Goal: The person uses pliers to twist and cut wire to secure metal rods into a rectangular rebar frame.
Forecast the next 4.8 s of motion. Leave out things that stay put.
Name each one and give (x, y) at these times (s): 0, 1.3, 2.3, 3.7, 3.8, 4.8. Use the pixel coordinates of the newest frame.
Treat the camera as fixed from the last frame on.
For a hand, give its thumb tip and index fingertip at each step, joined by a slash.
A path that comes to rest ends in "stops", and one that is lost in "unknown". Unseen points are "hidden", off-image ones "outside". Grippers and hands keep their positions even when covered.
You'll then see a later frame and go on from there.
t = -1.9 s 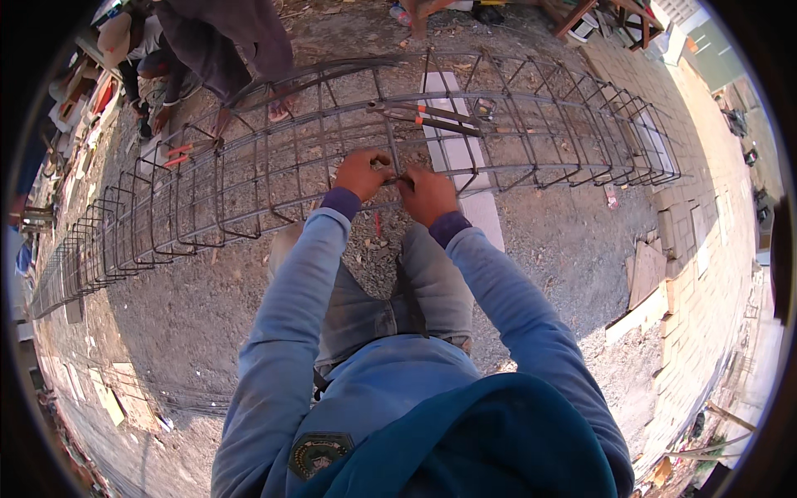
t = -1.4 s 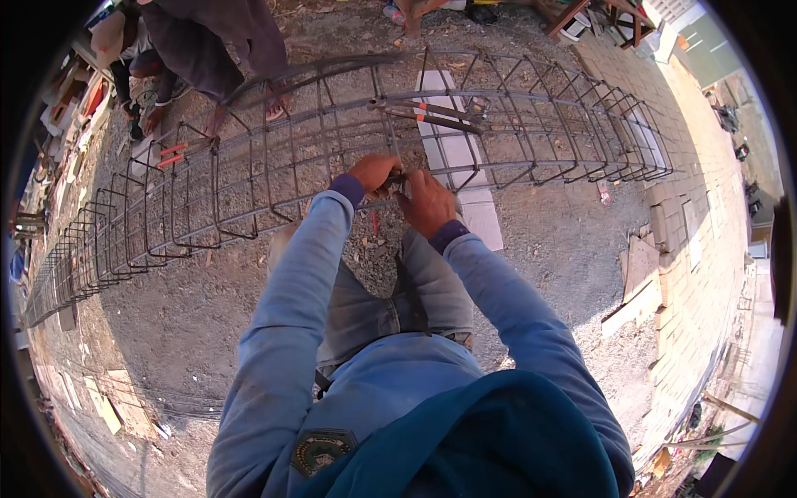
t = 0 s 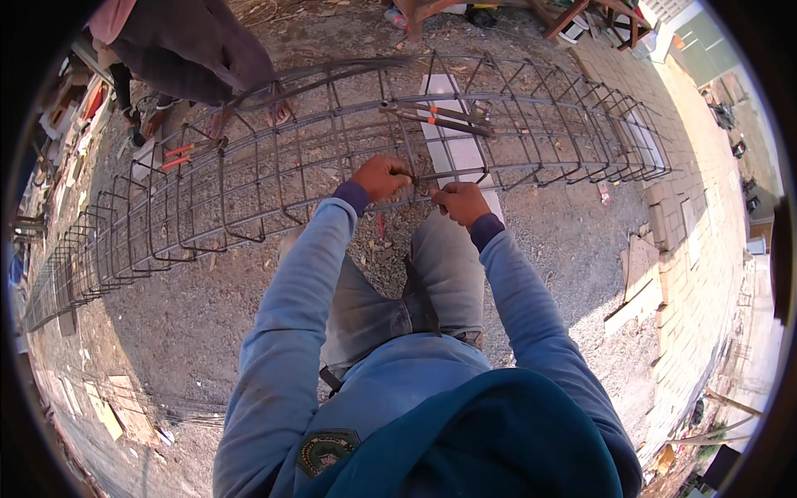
black pliers with orange bands: (435, 116) (467, 47) (455, 221) (449, 157) (451, 156) (443, 139)
thin tie wire strands: (423, 193) (395, 211) (442, 198) hidden hidden hidden
left hand: (408, 180)/(410, 179) (376, 213)/(386, 215) (445, 182)/(453, 195) (428, 156)/(452, 150) (429, 155)/(454, 149) (436, 147)/(457, 149)
right hand: (433, 194)/(441, 203) (518, 103)/(516, 98) (479, 243)/(477, 208) (490, 140)/(455, 123) (489, 134)/(455, 120) (481, 114)/(460, 102)

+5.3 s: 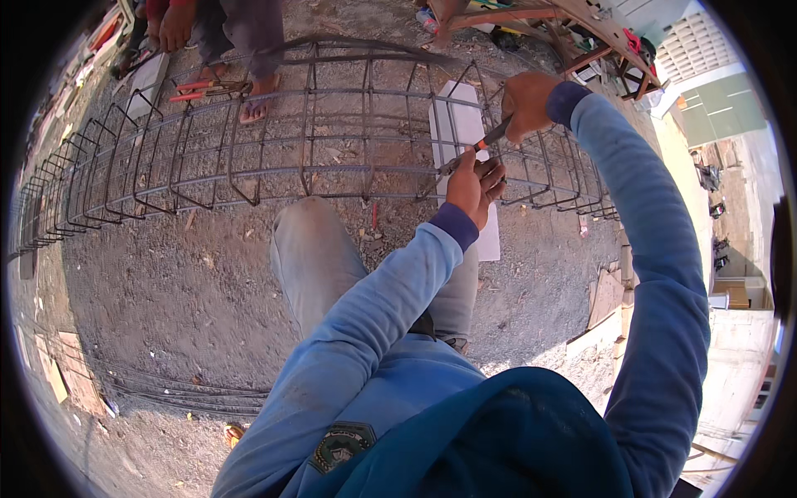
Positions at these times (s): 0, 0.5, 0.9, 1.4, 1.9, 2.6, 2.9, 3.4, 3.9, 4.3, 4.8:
black pliers with orange bands: (479, 146) (465, 224) (448, 235) (446, 247) (460, 238) (452, 240) (493, 236) (715, 306) (714, 307) (673, 240) (630, 197)
thin tie wire strands: hidden hidden hidden hidden hidden hidden hidden (736, 265) (748, 232) (688, 164) (675, 165)
left hand: (470, 150)/(486, 159) (471, 195)/(470, 209) (456, 200)/(453, 212) (462, 200)/(457, 221) (461, 196)/(466, 213) (465, 199)/(462, 221) (488, 189)/(504, 218) (739, 264)/(730, 264) (751, 240)/(748, 245) (689, 162)/(688, 166) (682, 174)/(679, 177)
right hand: (524, 141)/(525, 125) (463, 262)/(481, 263) (443, 260)/(443, 273) (458, 253)/(435, 269) (462, 275)/(452, 267) (434, 269)/(442, 279) (492, 305)/(486, 284) (715, 334)/(700, 317) (718, 304)/(709, 295) (680, 248)/(678, 255) (638, 204)/(636, 192)

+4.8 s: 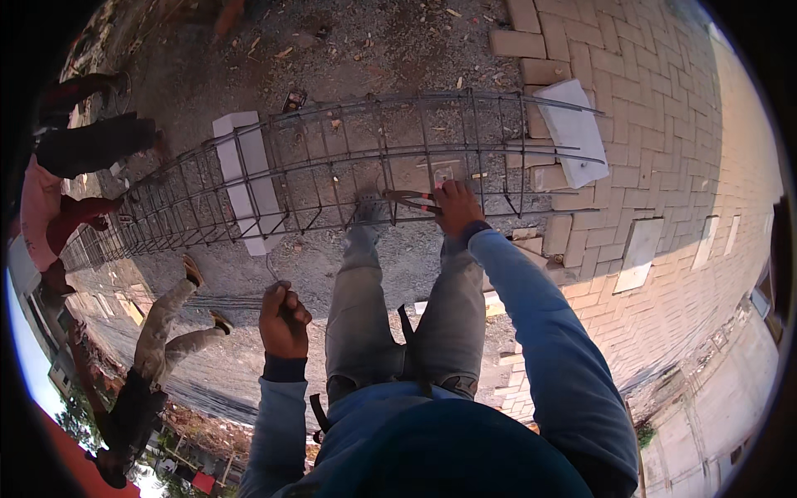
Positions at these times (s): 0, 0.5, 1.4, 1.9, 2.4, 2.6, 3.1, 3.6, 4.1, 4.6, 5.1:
thin tie wire strands: (273, 273) (385, 231) (489, 101) (485, 114) (469, 107) (474, 110) (464, 103) (460, 106) (466, 104) (463, 110) (465, 102)
left hand: (279, 289)/(287, 285) (369, 251)/(374, 241) (483, 111)/(484, 119) (484, 114)/(487, 129) (468, 108)/(481, 112) (472, 117)/(480, 124) (448, 96)/(445, 98) (445, 96)/(444, 96) (457, 107)/(455, 103) (455, 119)/(451, 122) (461, 104)/(455, 107)
right hand: (439, 214)/(438, 195) (400, 213)/(397, 213) (506, 75)/(503, 75) (494, 102)/(482, 106) (480, 99)/(473, 104) (479, 99)/(482, 99) (477, 98)/(480, 103) (471, 105)/(478, 105) (466, 103)/(474, 107) stops

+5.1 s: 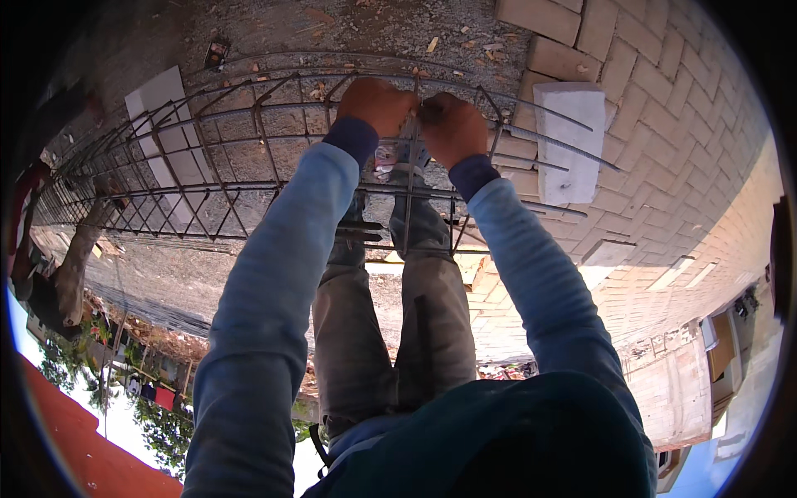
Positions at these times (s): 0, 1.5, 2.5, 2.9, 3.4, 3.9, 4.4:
black pliers with orange bands: (345, 229) (345, 229) (372, 269) (503, 146) (475, 143) (455, 134) (489, 95)
thin tie wire strands: (417, 106) (414, 122) (397, 181) (446, 167) (449, 167) (457, 148) (556, 187)
left hand: (409, 109)/(401, 108) (405, 109)/(411, 124) (392, 193)/(407, 202) (451, 231)/(460, 220) (456, 233)/(461, 223) (454, 144)/(478, 172) (474, 78)/(489, 79)
right hand: (421, 112)/(427, 110) (393, 241)/(395, 230) (419, 284)/(425, 264) (543, 189)/(536, 164) (513, 177)/(512, 151) (508, 167)/(508, 145) (538, 86)/(504, 60)

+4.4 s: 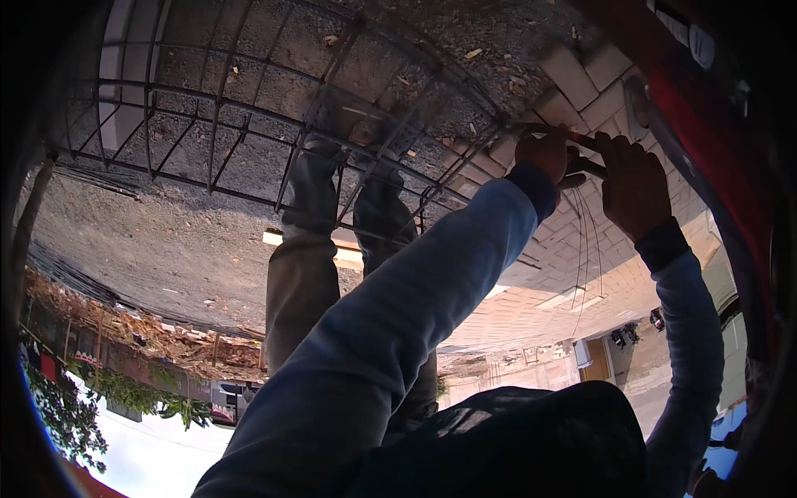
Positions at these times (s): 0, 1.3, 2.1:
black pliers with orange bands: (570, 152) (579, 138) (568, 144)
thin tie wire strands: (585, 237) (603, 227) hidden
left hand: (561, 131)/(566, 135) (567, 102)/(575, 126) (551, 115)/(562, 138)
right hand: (610, 169)/(604, 143) (608, 151)/(615, 147) (597, 175)/(609, 181)

